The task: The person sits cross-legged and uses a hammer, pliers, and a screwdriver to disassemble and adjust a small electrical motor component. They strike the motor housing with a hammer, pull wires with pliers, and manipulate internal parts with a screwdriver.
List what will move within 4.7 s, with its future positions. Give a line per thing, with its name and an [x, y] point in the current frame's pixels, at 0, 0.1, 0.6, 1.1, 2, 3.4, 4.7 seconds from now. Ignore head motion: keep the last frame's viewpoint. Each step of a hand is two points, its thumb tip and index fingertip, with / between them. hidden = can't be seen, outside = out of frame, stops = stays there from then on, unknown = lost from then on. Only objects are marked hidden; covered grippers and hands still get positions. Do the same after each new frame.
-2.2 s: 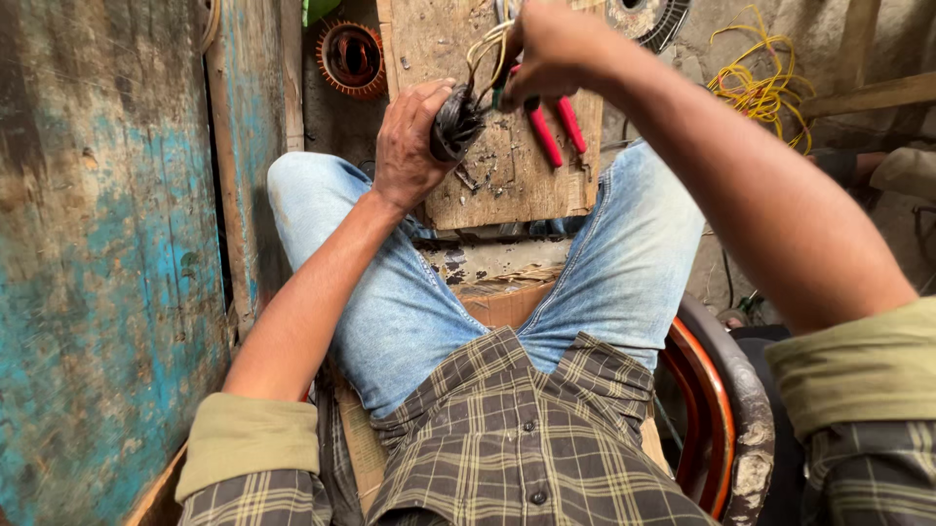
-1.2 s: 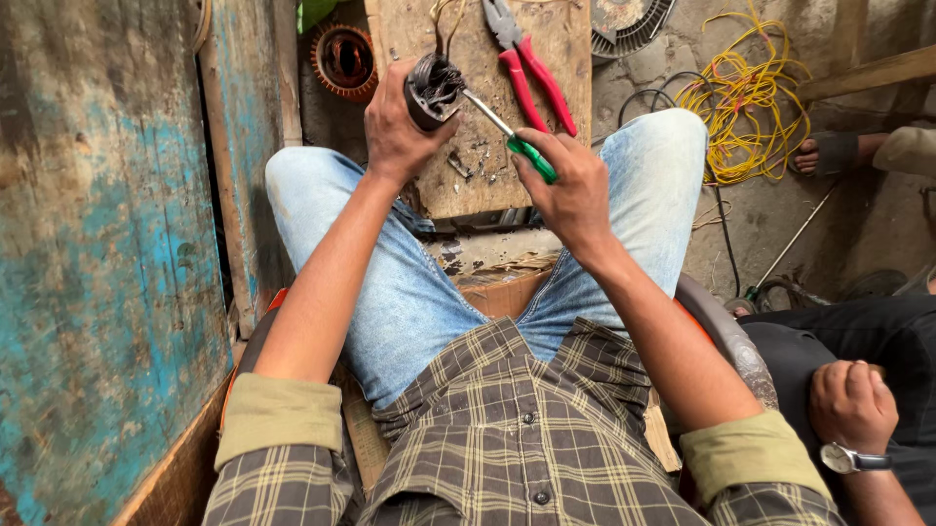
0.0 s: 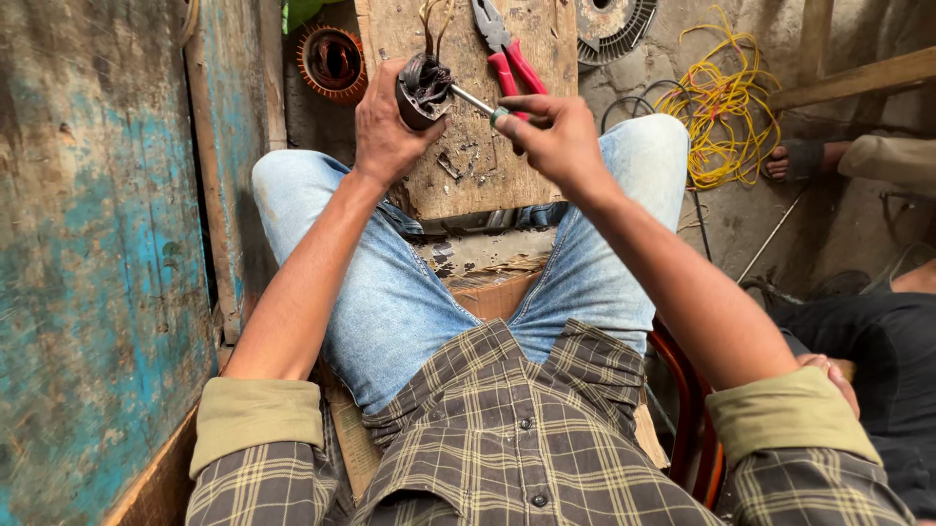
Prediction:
small motor stator with lead wires: [424, 92] [427, 92] [428, 98] [427, 99] [420, 117] [437, 127] [419, 104]
green-handled screwdriver: [497, 115] [505, 110] [474, 82] [462, 55] [477, 163] stops
left hand: [453, 119]/[419, 66] [453, 120]/[417, 66] [457, 122]/[418, 72] [458, 127]/[416, 72] [461, 140]/[409, 94] [477, 156]/[434, 99] [416, 119]/[406, 86]
right hand: [502, 119]/[503, 99] [511, 111]/[506, 104] [492, 74]/[492, 77] [468, 75]/[449, 42] [475, 190]/[475, 155] [439, 181]/[450, 126] [448, 138]/[473, 144]

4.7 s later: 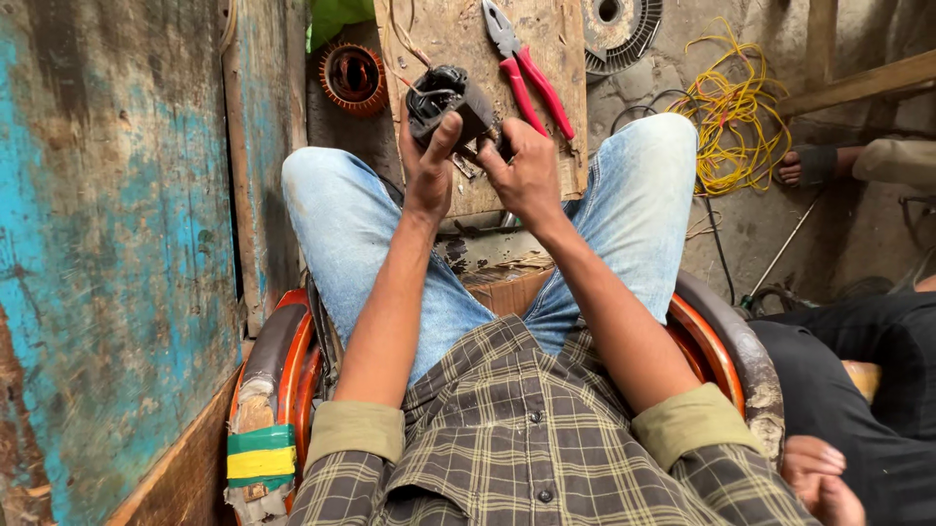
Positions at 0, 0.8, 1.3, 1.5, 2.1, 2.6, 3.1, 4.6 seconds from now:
small motor stator with lead wires: [450, 111] [449, 118] [394, 93] [394, 95] [427, 96] [466, 86] [440, 92] [126, 189]
dark bundle of burnt winding wire: [487, 143] [487, 150] [550, 167] [636, 144] [691, 101] [647, 92] [647, 92] hidden
left hand: [449, 125]/[438, 93] [442, 112]/[450, 100] [381, 95]/[364, 73] [362, 88]/[383, 69] [419, 88]/[407, 68] [489, 111]/[454, 64] [435, 89]/[415, 63] [201, 191]/[50, 157]
right hand: [478, 144]/[501, 150] [481, 155]/[493, 166] [560, 181]/[554, 176] [658, 152]/[644, 155] [675, 111]/[679, 122] [670, 119]/[667, 112] [532, 156]/[534, 144] outside

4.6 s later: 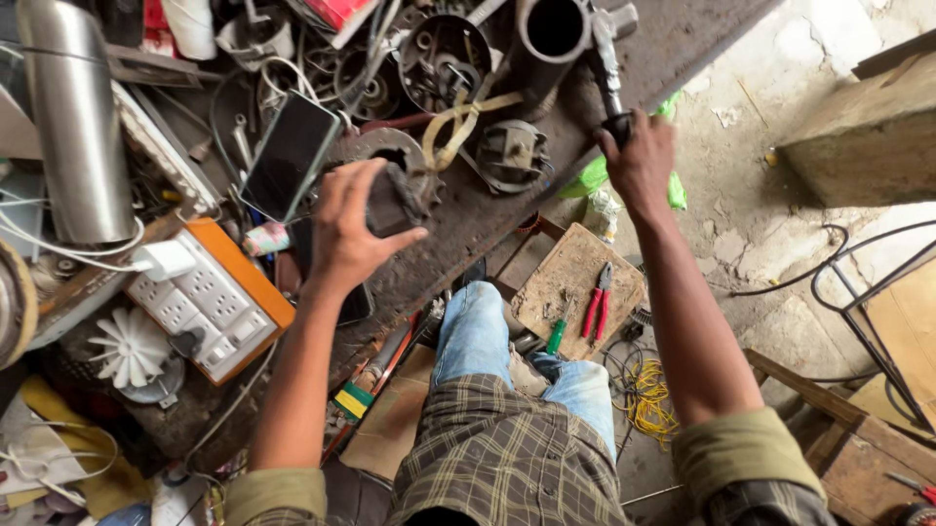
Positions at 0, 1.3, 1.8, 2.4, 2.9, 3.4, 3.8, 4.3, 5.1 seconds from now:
small motor stator with lead wires: [395, 200] [418, 212] [412, 220] [405, 215] [395, 218] [401, 221] [408, 221] [404, 206] [406, 215]
steel hammer with black grip: [610, 80] [517, 245] [513, 250] [515, 259] [513, 273] [513, 254] [535, 259] [537, 262] [493, 220]
left hand: [428, 233]/[385, 156] [448, 248]/[414, 181] [445, 253]/[408, 185] [437, 249]/[396, 186] [437, 255]/[389, 183] [437, 250]/[385, 189] [459, 244]/[375, 199] [441, 244]/[383, 175] [443, 251]/[395, 181]
right hand: [607, 133]/[637, 116] [506, 268]/[534, 284] [504, 262]/[529, 278] [515, 279]/[522, 283] [518, 297]/[518, 299] [509, 272]/[512, 281] [526, 279]/[551, 303] [522, 284]/[543, 307] [495, 247]/[533, 252]

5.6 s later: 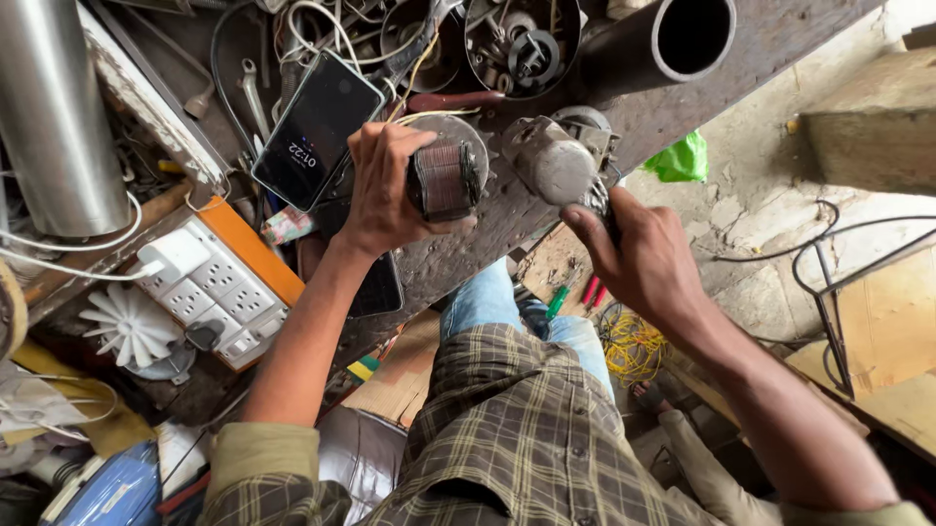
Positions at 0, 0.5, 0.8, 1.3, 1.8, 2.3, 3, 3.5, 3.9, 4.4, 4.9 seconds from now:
small motor stator with lead wires: [445, 180] [444, 185] [443, 185] [437, 180] [433, 171] [430, 185] [425, 188] [419, 180] [418, 184] [411, 182] [427, 182]
steel hammer with black grip: [579, 187] [580, 201] [550, 220] [537, 223] [533, 201] [527, 226] [510, 235] [518, 220] [512, 244] [503, 245] [521, 209]
left hand: [483, 224]/[432, 137] [480, 224]/[430, 138] [477, 227]/[427, 142] [473, 220]/[427, 138] [472, 225]/[423, 141] [472, 225]/[418, 135] [463, 223]/[413, 138] [460, 226]/[414, 140] [455, 226]/[409, 139] [454, 222]/[408, 142] [452, 230]/[406, 145]
right hand: [575, 214]/[618, 240] [581, 230]/[593, 247] [542, 239]/[552, 259] [533, 247]/[548, 250] [525, 228]/[561, 241] [533, 249]/[557, 261] [509, 250]/[531, 252] [505, 232]/[530, 250] [507, 255]/[524, 254] [499, 261]/[513, 267] [510, 232]/[538, 255]

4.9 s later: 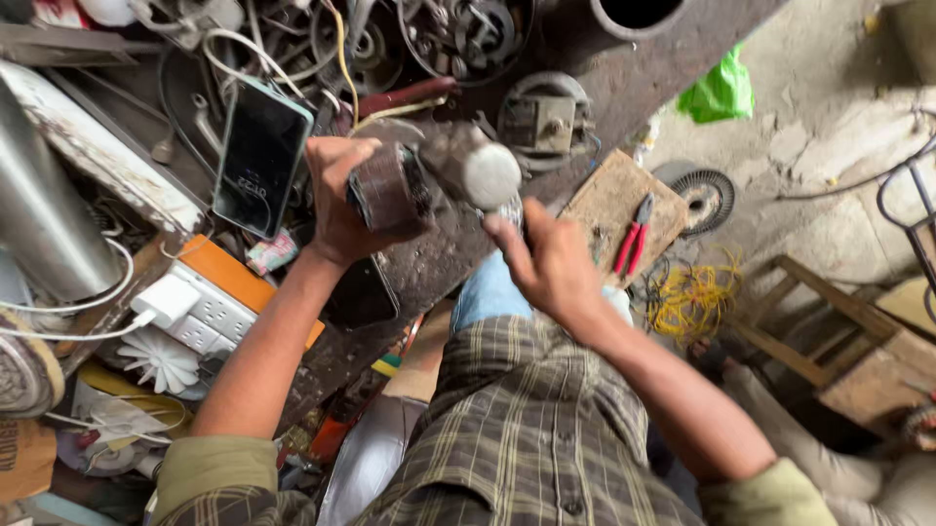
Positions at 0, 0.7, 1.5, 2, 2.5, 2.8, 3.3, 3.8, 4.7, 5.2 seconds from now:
small motor stator with lead wires: [390, 188] [382, 200] [373, 187] [361, 185] [369, 196] [366, 194] [438, 345] [635, 308] [593, 290] [636, 296]
steel hammer with black grip: [500, 197] [516, 238] [531, 241] [527, 215] [499, 197] [488, 214] [650, 317] [645, 325] [652, 263] [646, 196]
left hand: [428, 231]/[359, 156] [425, 238]/[356, 169] [422, 222]/[348, 156] [418, 225]/[338, 154] [420, 229]/[346, 159] [410, 226]/[345, 164] [430, 337]/[393, 312] [624, 342]/[642, 273] [576, 290]/[598, 262] [636, 355]/[644, 255]
right hand: [491, 224]/[525, 242] [508, 261]/[509, 281] [484, 268]/[488, 264] [522, 247]/[514, 280] [494, 239]/[495, 256] [488, 239]/[522, 251] [643, 326]/[655, 350] [645, 326]/[634, 346] [636, 278]/[626, 297] [636, 197]/[653, 203]

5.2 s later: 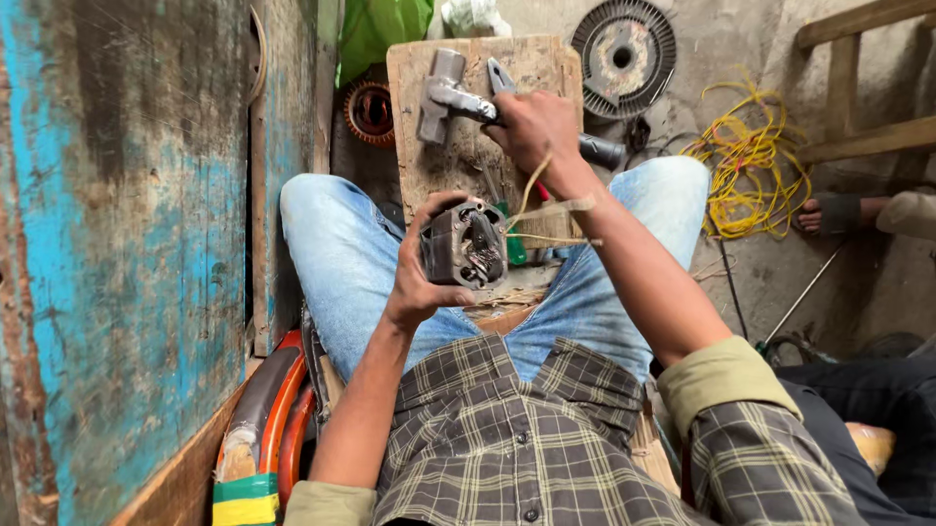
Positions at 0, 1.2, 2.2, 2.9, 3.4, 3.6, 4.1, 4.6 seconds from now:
small motor stator with lead wires: [465, 245] [460, 224] [476, 230] [490, 208] [498, 215] [495, 213] [482, 201] [418, 206]
green-handled screwdriver: [507, 226] [526, 212] [520, 275] [509, 232] [506, 185] [497, 178] [531, 197] [509, 213]
steel hammer with black grip: [505, 117] [510, 136] stops
left hand: [482, 303]/[466, 198] [501, 267]/[438, 186] [516, 257]/[467, 189] [521, 232]/[481, 169] [508, 225]/[490, 173] [507, 219]/[486, 171] [502, 224]/[466, 164] [446, 221]/[402, 178]
right hand: [494, 125]/[514, 119] [537, 229]/[542, 216] [533, 298]/[536, 267] [507, 252]/[520, 222] [496, 139]/[518, 143] [492, 115]/[507, 112] [568, 147]/[583, 156] [529, 236]/[525, 224]

